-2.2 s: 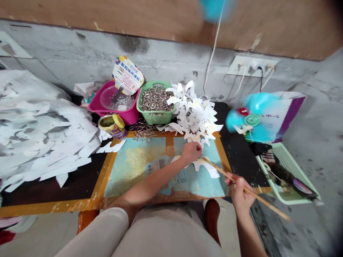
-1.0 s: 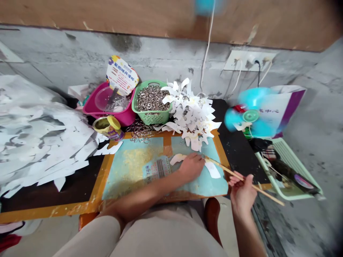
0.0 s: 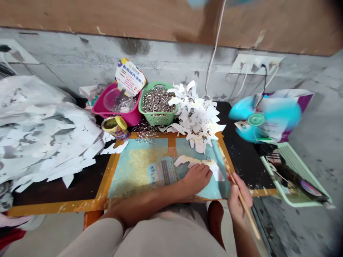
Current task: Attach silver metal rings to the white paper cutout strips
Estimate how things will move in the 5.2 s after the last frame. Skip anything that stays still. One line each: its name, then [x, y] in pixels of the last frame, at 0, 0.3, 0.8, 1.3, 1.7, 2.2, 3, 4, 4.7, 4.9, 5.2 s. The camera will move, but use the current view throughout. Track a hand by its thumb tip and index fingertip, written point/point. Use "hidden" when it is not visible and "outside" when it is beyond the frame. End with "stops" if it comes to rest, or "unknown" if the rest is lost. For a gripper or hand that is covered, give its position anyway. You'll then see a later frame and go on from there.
long wooden glue brush: [239, 193] [221, 168] [217, 167] [225, 171] [225, 173] [225, 174] [229, 179] [249, 180] [262, 188] [246, 184] [237, 182]
small bunch of silver metal rings: [144, 140] [144, 140] [142, 141] [169, 144] [200, 152] [204, 158] [204, 153] [194, 166] [186, 142] [189, 141] [190, 143]
left hand: [206, 176]/[207, 174] [199, 177]/[198, 176] [147, 144]/[147, 142] [169, 143]/[173, 143] [199, 153]/[201, 155] [201, 163]/[204, 159] [203, 161]/[204, 155] [194, 175]/[198, 172] [187, 146]/[189, 145] [186, 144]/[191, 141] [189, 145]/[191, 143]
right hand: [233, 186]/[232, 176] [214, 168]/[214, 164] [211, 164]/[210, 159] [219, 171]/[218, 168] [219, 170]/[217, 168] [220, 171]/[218, 168] [222, 172]/[221, 165] [243, 173]/[239, 175] [256, 179]/[254, 175] [239, 175]/[237, 170] [231, 175]/[229, 169]

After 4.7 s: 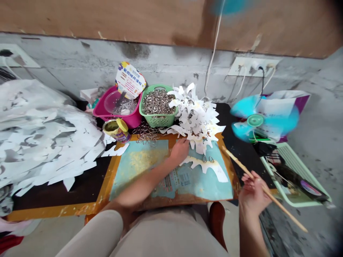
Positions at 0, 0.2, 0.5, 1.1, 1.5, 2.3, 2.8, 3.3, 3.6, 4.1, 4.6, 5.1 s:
long wooden glue brush: [263, 188] [247, 184] [237, 183] [237, 183] [229, 183] [228, 184] [229, 185] [232, 186] [218, 154] [200, 131] [222, 183] [219, 186]
white paper cutout strip: [205, 165] [205, 165] [203, 165] [204, 165] [204, 165] [203, 165] [204, 165] [204, 165] [196, 164] [196, 164] [200, 163] [201, 164]
small bunch of silver metal rings: [186, 143] [190, 142] [191, 145] [196, 154] [192, 147] [187, 148] [191, 149] [189, 147] [192, 150] [198, 155] [204, 160] [204, 160]
left hand: [187, 147]/[190, 146] [186, 145]/[191, 143] [190, 147]/[192, 144] [196, 156]/[197, 158] [191, 147]/[190, 146] [187, 151]/[189, 149] [189, 153]/[194, 150] [187, 148]/[191, 146] [156, 157]/[160, 154] [135, 170]/[138, 168] [182, 172]/[185, 168] [180, 171]/[184, 168]
right hand: [257, 180]/[254, 176] [240, 176]/[238, 171] [231, 176]/[230, 170] [231, 177]/[229, 170] [223, 178]/[220, 171] [222, 178]/[219, 171] [222, 178]/[219, 171] [225, 178]/[224, 171] [205, 150]/[204, 148] [185, 130]/[185, 129] [213, 175]/[212, 172] [212, 182]/[209, 178]

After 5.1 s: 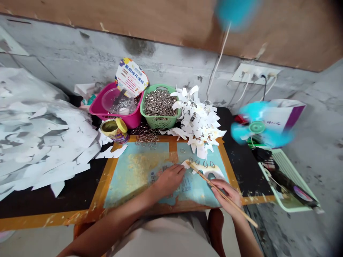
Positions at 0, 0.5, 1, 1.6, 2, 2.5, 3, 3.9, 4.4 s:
long wooden glue brush: [221, 193] [232, 195] [256, 171] [99, 116] [123, 102] [168, 138] [177, 161] [172, 168] [168, 172]
white paper cutout strip: [204, 169] [204, 170] [204, 175] [169, 197] stops
white paper cutout strip: hidden hidden hidden hidden [85, 150] [111, 172] [139, 186] [141, 183] [144, 182]
left hand: [181, 176]/[185, 172] [182, 175]/[185, 172] [183, 178]/[188, 172] [84, 159]/[85, 153] [80, 147]/[85, 147] [125, 190]/[131, 183] [141, 206]/[142, 193] [136, 180]/[126, 167] [140, 182]/[128, 167]
right hand: [214, 188]/[211, 184] [225, 193]/[222, 188] [248, 166]/[250, 165] [93, 119]/[104, 125] [110, 99]/[121, 109] [169, 128]/[177, 134] [174, 156]/[175, 154] [164, 165]/[164, 165] [160, 171]/[159, 170]

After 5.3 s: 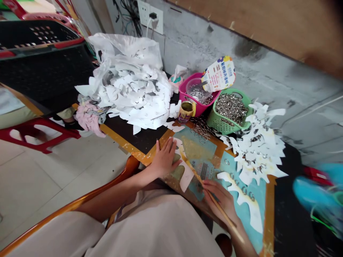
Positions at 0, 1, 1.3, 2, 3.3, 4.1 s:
long wooden glue brush: [212, 198] [218, 215] [213, 212] [241, 197] [227, 168] [235, 169]
left hand: [180, 159]/[177, 142] [180, 180]/[181, 179] [179, 177]/[179, 173] [179, 177]/[181, 170] stops
right hand: [208, 192]/[203, 188] [212, 207]/[207, 198] [209, 213]/[207, 205] [228, 193]/[225, 190] [221, 167]/[218, 169] [225, 168]/[222, 169]

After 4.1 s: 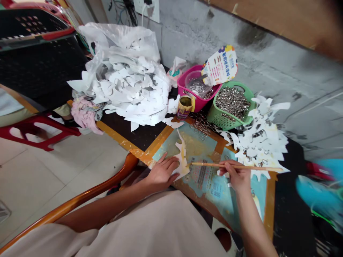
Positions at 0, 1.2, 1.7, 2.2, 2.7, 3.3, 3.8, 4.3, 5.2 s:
long wooden glue brush: [236, 166] [232, 156] [227, 150] [220, 152] [222, 154] [227, 147] [225, 146] [222, 144] [221, 144]
left hand: [178, 173]/[180, 166] [178, 173]/[180, 166] [178, 173]/[180, 166] [179, 142]/[183, 137] [182, 155]/[185, 138] [182, 163]/[182, 138] [182, 163]/[181, 137] [182, 164]/[181, 138] [182, 164]/[181, 144]
right hand: [226, 164]/[223, 165] [224, 154]/[220, 154] [219, 148]/[215, 147] [213, 150]/[209, 151] [214, 152]/[211, 152] [218, 145]/[216, 145] [219, 142]/[216, 143] [217, 141]/[214, 143] [215, 141]/[211, 142]

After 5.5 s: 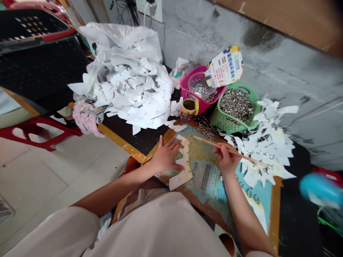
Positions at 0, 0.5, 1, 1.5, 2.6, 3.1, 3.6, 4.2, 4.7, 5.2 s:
long wooden glue brush: [229, 151] [224, 155] [236, 155] [231, 151] [228, 148] [228, 159] [231, 154] [228, 154] [230, 156] [231, 154]
right hand: [222, 147]/[219, 145] [216, 150]/[213, 149] [222, 148]/[219, 150] [221, 148]/[219, 149] [224, 148]/[222, 149] [226, 156]/[224, 157] [226, 152]/[223, 153] [223, 152]/[221, 153] [225, 156]/[223, 156] [225, 152]/[223, 152]

